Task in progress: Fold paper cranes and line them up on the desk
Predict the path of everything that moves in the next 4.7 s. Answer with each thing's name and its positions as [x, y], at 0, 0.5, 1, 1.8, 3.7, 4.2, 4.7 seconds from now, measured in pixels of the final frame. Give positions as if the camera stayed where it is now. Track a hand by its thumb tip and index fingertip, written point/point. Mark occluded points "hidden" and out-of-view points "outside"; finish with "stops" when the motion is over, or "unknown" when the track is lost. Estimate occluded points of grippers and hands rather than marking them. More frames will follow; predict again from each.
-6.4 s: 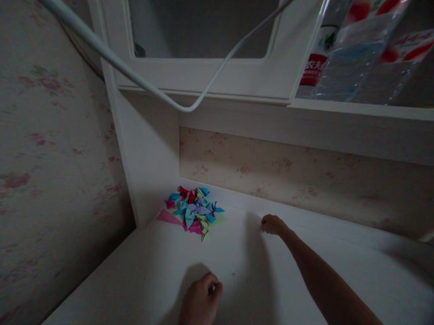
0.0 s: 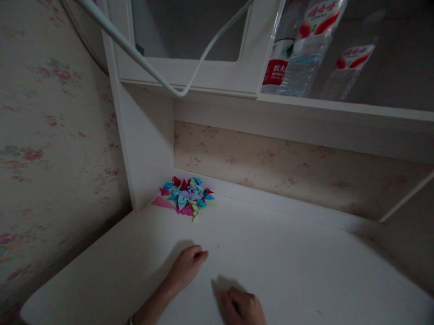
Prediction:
purple paper crane: [193, 194] [193, 194] [193, 194] [193, 194] [193, 190] [194, 189] [211, 238]
left hand: [207, 251]/[198, 261] [206, 251]/[198, 261] [207, 251]/[198, 261] [207, 251]/[198, 261] [194, 195]/[192, 190] [194, 193]/[194, 184] [209, 242]/[210, 242]

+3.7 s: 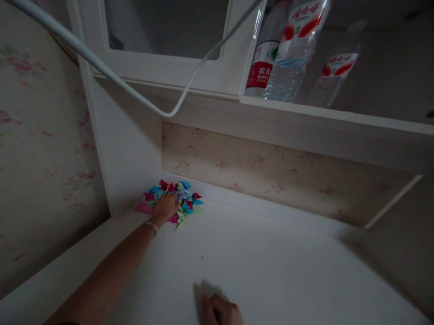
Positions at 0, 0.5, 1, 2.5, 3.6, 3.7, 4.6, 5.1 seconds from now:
purple paper crane: [178, 196] [179, 195] [190, 254] hidden hidden hidden hidden hidden
left hand: [180, 201]/[179, 196] [179, 199]/[179, 190] [189, 256]/[191, 255] [176, 210]/[182, 205] [216, 292]/[215, 300] [216, 292]/[215, 300] [218, 294]/[212, 306] [215, 284]/[210, 301]

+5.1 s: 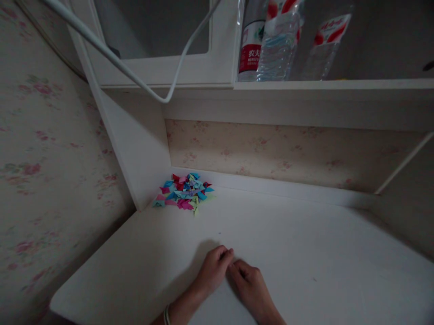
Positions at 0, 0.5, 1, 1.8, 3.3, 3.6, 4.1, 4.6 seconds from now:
light green paper crane: [196, 206] [196, 206] [196, 206] [196, 206] [195, 203] [195, 210] [244, 254] [244, 247]
left hand: [233, 250]/[231, 263] [234, 254]/[232, 265] [236, 257]/[234, 267] [236, 259]/[234, 267] [195, 213]/[195, 215] [200, 216]/[201, 218] [240, 268]/[242, 275] [236, 248]/[234, 241]
right hand: [230, 263]/[230, 280] [230, 264]/[230, 281] [231, 265]/[228, 278] [231, 264]/[225, 273] [232, 263]/[235, 281] [233, 260]/[235, 277] [254, 247]/[247, 237] [254, 250]/[250, 250]

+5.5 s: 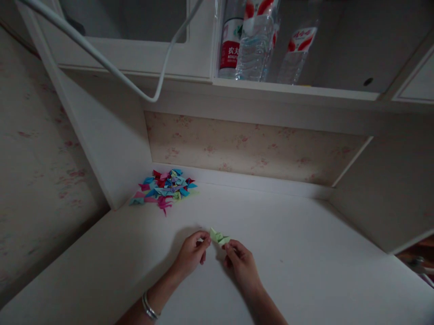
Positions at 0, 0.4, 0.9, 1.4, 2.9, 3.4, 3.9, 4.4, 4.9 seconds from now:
light green paper crane: [219, 237] [220, 240] [219, 239] [219, 240] [259, 192] [256, 189] stops
right hand: [227, 244]/[223, 249] [228, 243]/[225, 248] [227, 244]/[223, 246] [226, 244]/[223, 247] [262, 189]/[263, 192] [261, 189]/[263, 190] [258, 196]/[256, 196] [255, 194]/[254, 192] [256, 222]/[254, 222]

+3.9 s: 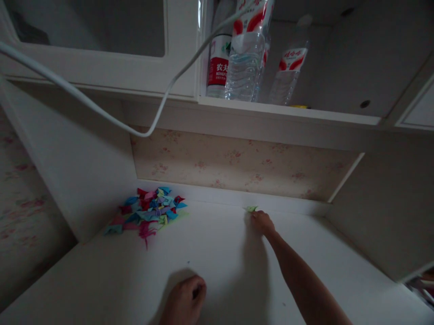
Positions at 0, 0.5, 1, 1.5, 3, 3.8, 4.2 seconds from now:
light teal paper crane: [114, 229] [114, 229] [114, 229] [114, 229] [113, 228] [210, 290] [211, 284]
magenta paper crane: [145, 232] [145, 232] [145, 232] [146, 236] [148, 243] stops
left hand: [204, 285]/[206, 296] [202, 284]/[205, 294] [187, 268]/[191, 272] [138, 240]/[146, 229] [109, 234]/[113, 231] [202, 292]/[205, 296] [200, 290]/[202, 293]
right hand: [253, 217]/[252, 215] [250, 214]/[250, 211] [253, 253]/[250, 252] [253, 302]/[248, 301] [251, 304]/[247, 302] [219, 298]/[211, 295] [222, 291]/[216, 288]

